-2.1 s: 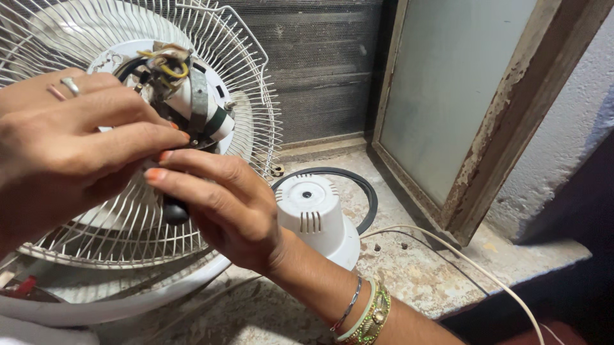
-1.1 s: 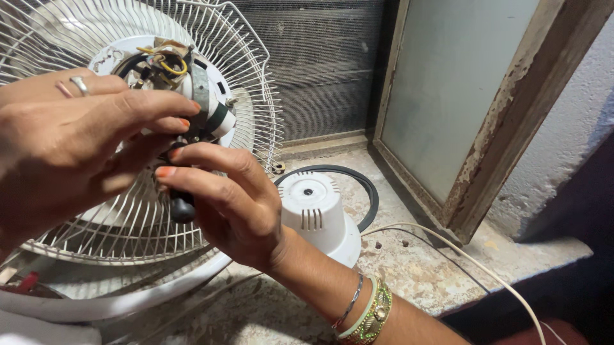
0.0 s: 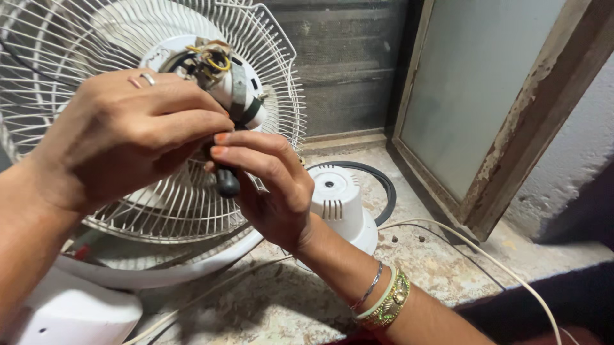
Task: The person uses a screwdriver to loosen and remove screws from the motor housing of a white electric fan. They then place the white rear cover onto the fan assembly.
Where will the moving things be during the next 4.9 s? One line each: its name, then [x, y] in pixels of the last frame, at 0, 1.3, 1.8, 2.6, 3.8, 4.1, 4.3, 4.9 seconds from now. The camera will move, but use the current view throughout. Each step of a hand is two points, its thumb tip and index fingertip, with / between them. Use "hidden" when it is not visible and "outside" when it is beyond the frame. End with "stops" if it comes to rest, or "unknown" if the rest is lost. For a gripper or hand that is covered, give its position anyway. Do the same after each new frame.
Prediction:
black-handled screwdriver: [224, 169] [218, 170] [212, 174] [213, 169] [208, 170] [214, 168] [213, 171] [202, 169]
left hand: [212, 138]/[214, 125] [202, 136]/[212, 128] [201, 137]/[209, 129] [209, 142]/[208, 128] [206, 143]/[212, 134] [211, 147]/[212, 132] [210, 141]/[211, 134] [200, 138]/[205, 128]
right hand: [214, 167]/[222, 150] [214, 175]/[212, 163] [214, 176]/[205, 167] [193, 183]/[211, 169] [194, 173]/[203, 154] [191, 176]/[212, 160] [197, 176]/[202, 156] [218, 164]/[192, 148]

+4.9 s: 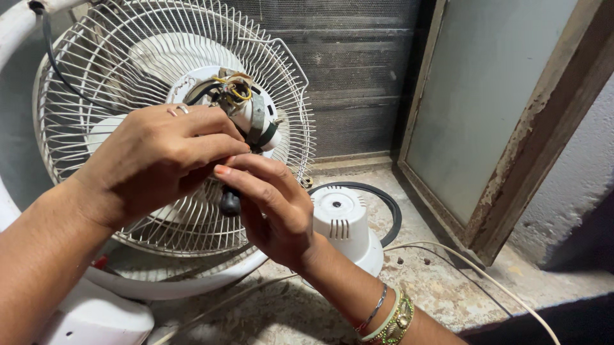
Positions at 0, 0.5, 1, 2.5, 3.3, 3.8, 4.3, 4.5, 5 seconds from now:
right hand: [244, 185]/[226, 172] [231, 187]/[226, 175] [236, 188]/[220, 177] [218, 201]/[231, 197] [216, 198]/[232, 188] [219, 203]/[221, 194] [223, 196]/[217, 187] [216, 201]/[235, 192] [229, 200]/[227, 195]

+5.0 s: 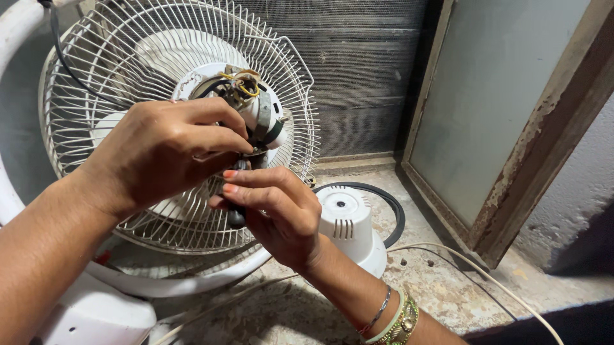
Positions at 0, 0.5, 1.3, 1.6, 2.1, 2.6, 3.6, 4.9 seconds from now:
black-handled screwdriver: [238, 187] [243, 187] [238, 172] [242, 175] [238, 179] [236, 173] [237, 180] [232, 177]
left hand: [240, 161]/[242, 150] [239, 156]/[238, 154] [236, 156]/[242, 152] [239, 156]/[241, 156] [238, 153]/[241, 151] [233, 150]/[236, 147] [233, 152]/[236, 147] [227, 153]/[236, 148]
right hand: [233, 196]/[231, 191] [232, 191]/[239, 171] [217, 205]/[224, 192] [208, 214]/[239, 196] [217, 210]/[232, 198] [224, 201]/[223, 183] [212, 207]/[234, 196] [216, 203]/[222, 190]

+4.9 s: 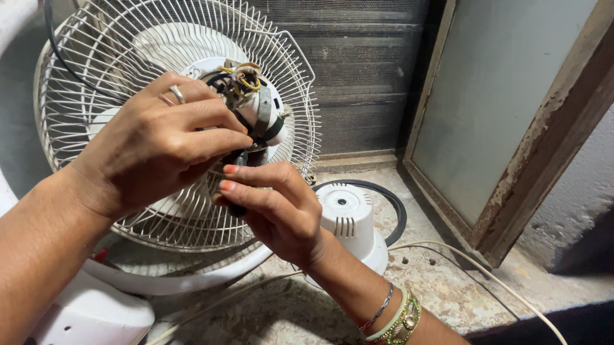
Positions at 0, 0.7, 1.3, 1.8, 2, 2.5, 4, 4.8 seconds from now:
right hand: [219, 199]/[226, 185] [228, 207]/[217, 186] [213, 202]/[219, 185] [217, 204]/[247, 191] [215, 205]/[237, 189] [213, 209]/[232, 200] [218, 197]/[241, 191] [219, 197]/[237, 183]

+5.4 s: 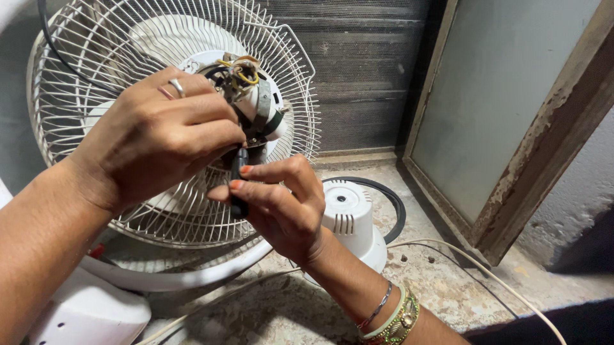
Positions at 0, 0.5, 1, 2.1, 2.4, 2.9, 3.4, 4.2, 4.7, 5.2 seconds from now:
black-handled screwdriver: [240, 174] [241, 170] [239, 172] [265, 169] [272, 173] stops
left hand: [226, 144]/[231, 138] [225, 149]/[236, 137] [229, 146]/[231, 140] [227, 161]/[231, 66] [230, 164]/[194, 29] [223, 155]/[207, 44] [215, 164]/[205, 48] stops
right hand: [217, 192]/[235, 185] [227, 194]/[223, 181] [220, 189]/[226, 172] [239, 169]/[253, 139] [251, 166]/[264, 149] [258, 174]/[267, 156] [258, 177]/[267, 158] [263, 177]/[267, 162] stops

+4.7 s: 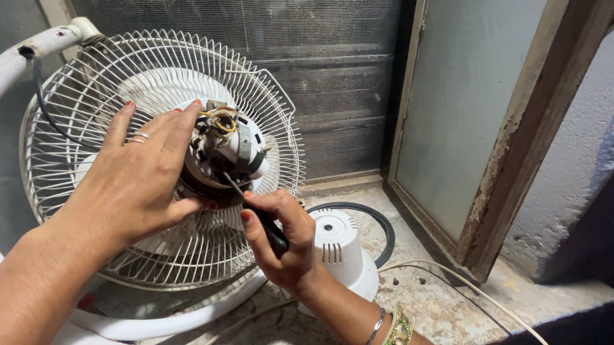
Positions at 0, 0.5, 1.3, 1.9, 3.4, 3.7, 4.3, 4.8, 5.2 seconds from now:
right hand: [247, 214]/[250, 200] [246, 212]/[250, 198] [249, 212]/[252, 201] [243, 218]/[246, 200] [242, 215]/[242, 191] [252, 222]/[247, 204] [247, 225]/[245, 204] [249, 226]/[245, 202] [252, 226]/[245, 205]

